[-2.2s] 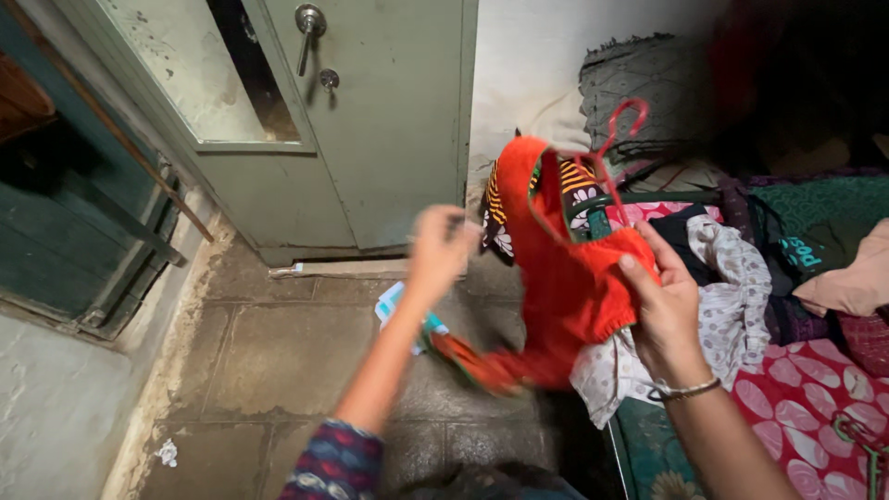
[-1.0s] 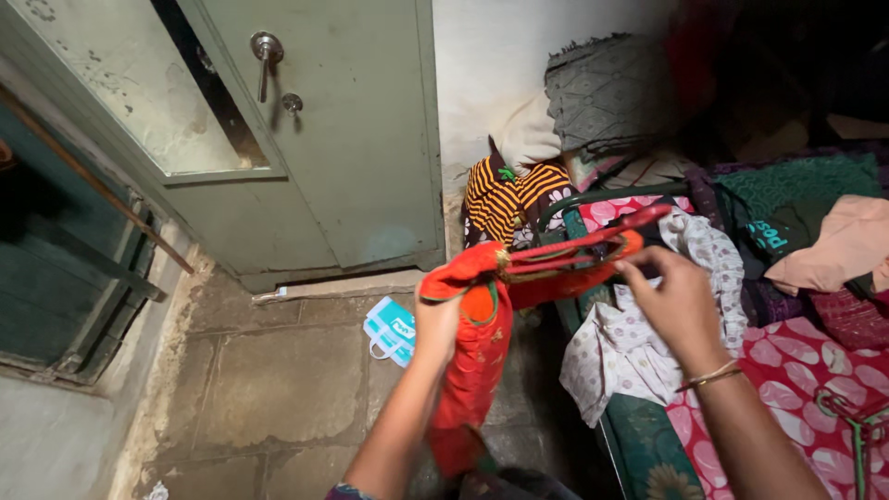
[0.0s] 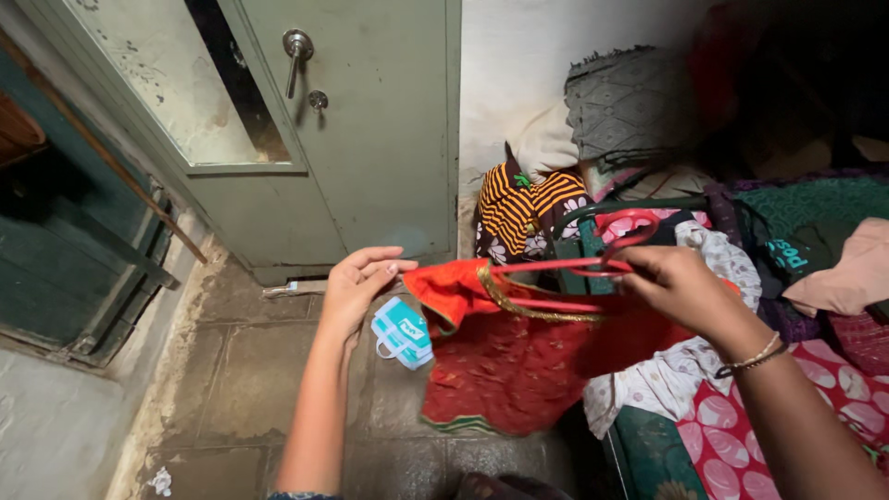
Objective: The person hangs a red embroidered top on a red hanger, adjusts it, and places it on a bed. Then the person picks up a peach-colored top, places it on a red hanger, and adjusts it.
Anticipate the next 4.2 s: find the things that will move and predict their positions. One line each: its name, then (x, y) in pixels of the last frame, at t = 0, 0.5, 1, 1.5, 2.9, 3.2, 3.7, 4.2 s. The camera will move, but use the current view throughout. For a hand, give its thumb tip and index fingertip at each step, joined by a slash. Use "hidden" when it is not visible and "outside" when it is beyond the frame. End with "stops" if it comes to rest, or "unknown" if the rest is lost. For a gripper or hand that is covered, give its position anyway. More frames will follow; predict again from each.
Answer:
red embroidered top: (507, 354) (547, 373) (532, 366) (520, 369) (493, 334) (520, 331) (510, 331) (500, 344)
red plastic hanger: (590, 264) (589, 295) (598, 264) (604, 273) (533, 204) (534, 200) (535, 200) (499, 226)
left hand: (396, 268)/(401, 247) (496, 299)/(499, 286) (465, 293)/(458, 296) (436, 276)/(430, 258) (356, 242)/(351, 234) (373, 249)/(376, 218) (354, 247)/(349, 213) (441, 238)/(437, 219)
right hand: (620, 279)/(612, 262) (602, 318)/(611, 307) (617, 276)/(623, 295) (618, 289)/(628, 308) (676, 247)/(671, 244) (716, 227)/(707, 214) (671, 253)/(667, 233) (649, 263)/(644, 245)

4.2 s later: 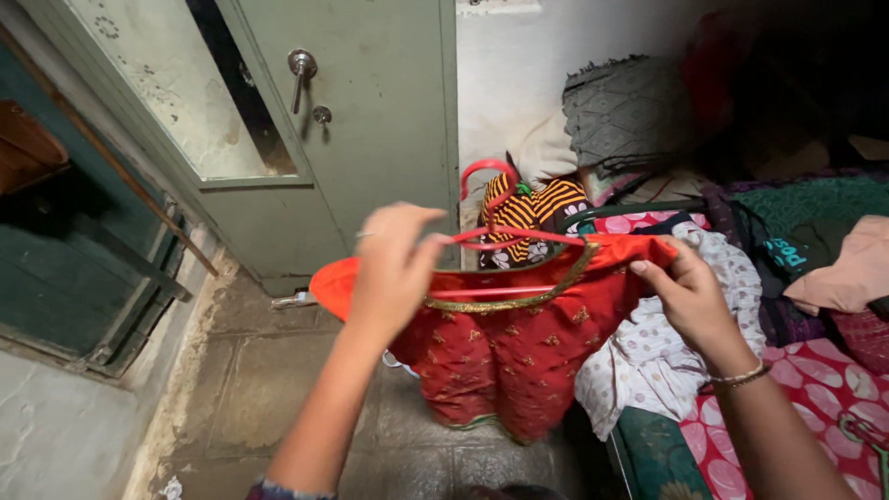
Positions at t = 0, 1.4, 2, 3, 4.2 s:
red embroidered top: (497, 347) (474, 344) (524, 325) (539, 341) (547, 315)
red plastic hanger: (495, 233) (508, 234) (544, 205) (624, 212) (607, 185)
left hand: (435, 241)/(431, 223) (473, 237)/(468, 228) (408, 284)/(395, 262) (435, 314)/(415, 311) (422, 345)/(426, 341)
right hand: (639, 265)/(634, 248) (522, 246)/(521, 231) (569, 217)/(562, 202) (654, 219)/(636, 213) (628, 199)/(617, 192)

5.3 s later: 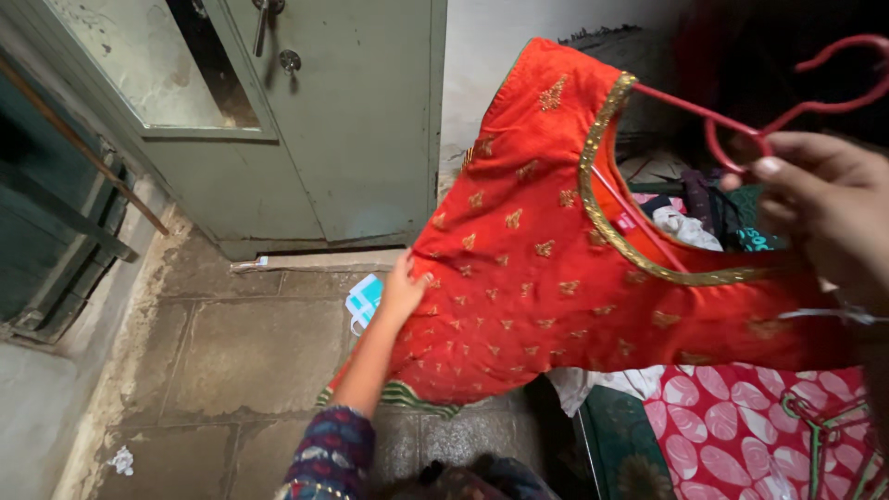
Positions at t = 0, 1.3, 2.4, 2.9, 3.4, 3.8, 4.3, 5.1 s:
red embroidered top: (542, 271) (548, 330) (548, 302) (478, 353) (475, 368) (433, 381) (437, 371) (495, 348)
red plastic hanger: (743, 136) (636, 229) (657, 173) (597, 232) (547, 282) (513, 317) (549, 290) (560, 287)
left hand: (430, 271)/(410, 247) (473, 267)/(502, 264) (483, 285)/(491, 268) (497, 300)/(504, 286) (400, 395)/(421, 334) (329, 377)/(329, 339) (348, 332)/(355, 319) (398, 311)/(390, 285)
right hand: (768, 164)/(748, 149) (655, 251)/(634, 250) (687, 180)/(686, 162) (597, 296)/(592, 288) (536, 300)/(528, 302) (531, 313)/(510, 316) (579, 298)/(567, 303) (600, 295)/(590, 289)

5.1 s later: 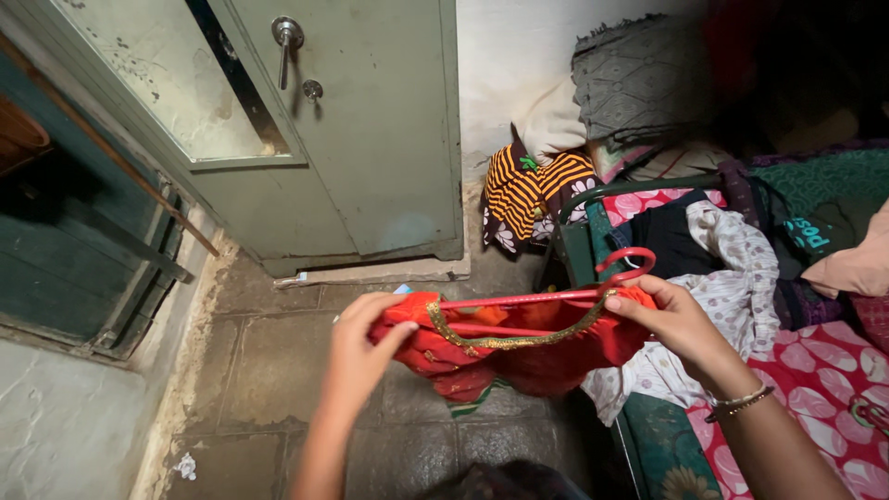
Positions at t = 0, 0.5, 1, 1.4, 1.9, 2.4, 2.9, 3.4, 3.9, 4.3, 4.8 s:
red embroidered top: (507, 358) (521, 362) (517, 367) (512, 365) (520, 367) (520, 357) (520, 361) (520, 362) (489, 344) (486, 344) (493, 353)
red plastic hanger: (569, 294) (588, 295) (575, 301) (550, 299) (575, 292) (578, 281) (570, 288) (551, 289) (504, 256) stops
left hand: (409, 325)/(400, 300) (444, 318)/(441, 310) (446, 326)/(438, 317) (449, 319)/(445, 310) (372, 304)/(381, 304) (404, 314)/(406, 303) (416, 305)/(418, 304) (470, 304)/(462, 291) (420, 285)/(412, 269) (413, 281)/(404, 267) (387, 270)/(389, 230)
right hand: (614, 300)/(605, 294) (634, 308)/(632, 269) (626, 261)/(607, 269) (587, 266)/(564, 272) (612, 251)/(598, 259) (616, 247)/(601, 254) (600, 253)/(585, 260) (597, 261)/(580, 247) (634, 276)/(637, 257) (644, 252)/(654, 227) (606, 264)/(608, 251)

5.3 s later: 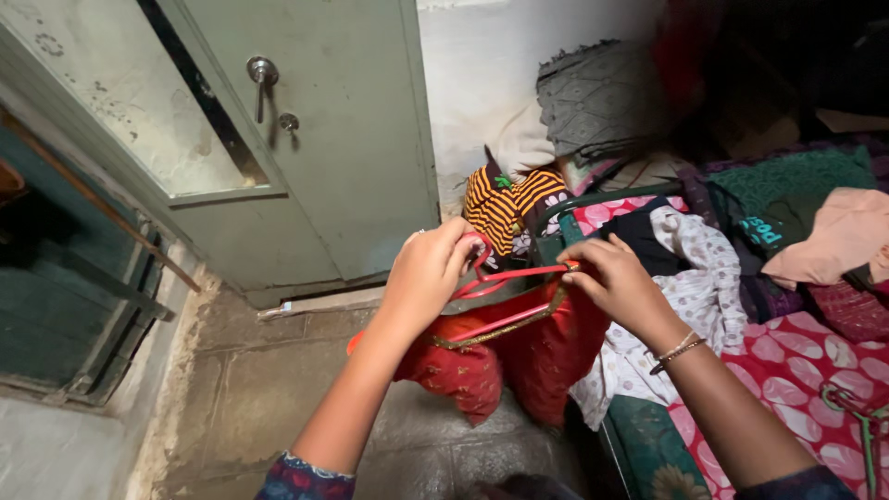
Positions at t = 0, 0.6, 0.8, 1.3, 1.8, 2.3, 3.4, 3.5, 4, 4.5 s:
red embroidered top: (493, 361) (485, 359) (483, 369) (506, 332) (537, 323) (591, 388) outside outside outside outside
red plastic hanger: (486, 279) (498, 285) (489, 293) (518, 223) (568, 218) (776, 316) hidden hidden outside outside
left hand: (473, 238)/(469, 246) (497, 243)/(496, 245) (482, 240)/(478, 215) (371, 236)/(361, 212) (406, 289)/(398, 271) (503, 354)/(504, 340) outside outside outside outside
right hand: (567, 277)/(565, 264) (506, 266)/(503, 253) (495, 265)/(494, 258) (539, 198)/(539, 191) (606, 187)/(607, 180) outside unknown

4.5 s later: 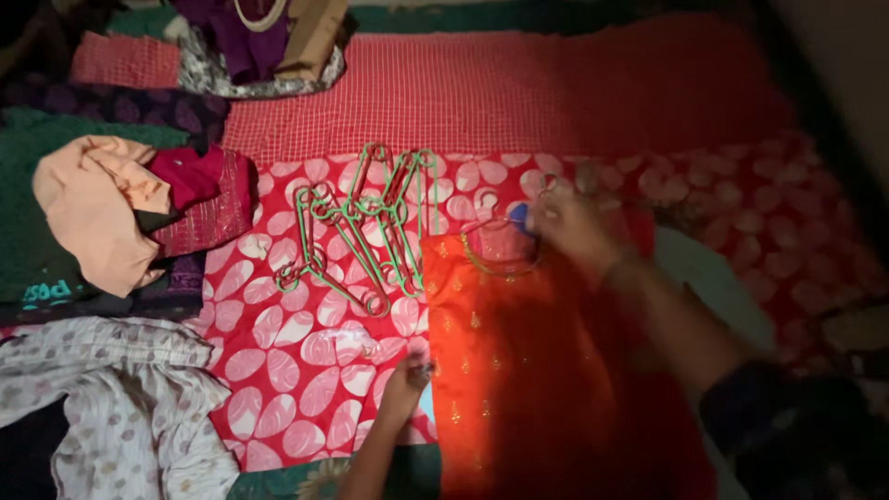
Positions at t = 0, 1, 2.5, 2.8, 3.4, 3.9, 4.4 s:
red embroidered top: (528, 375) (545, 279) stops
red plastic hanger: (507, 225) (530, 240) hidden hidden hidden hidden hidden
peach-colored top: (97, 208) (97, 208) (97, 208) (97, 208) (97, 208) (139, 205) (108, 412)
left hand: (434, 364)/(428, 349) outside outside outside outside/(192, 498) outside outside
right hand: (536, 218)/(539, 217) (538, 334)/(527, 340) (331, 371)/(325, 384) (309, 368)/(304, 373) (252, 279)/(259, 291) (191, 226)/(194, 221) (110, 344)/(92, 322)

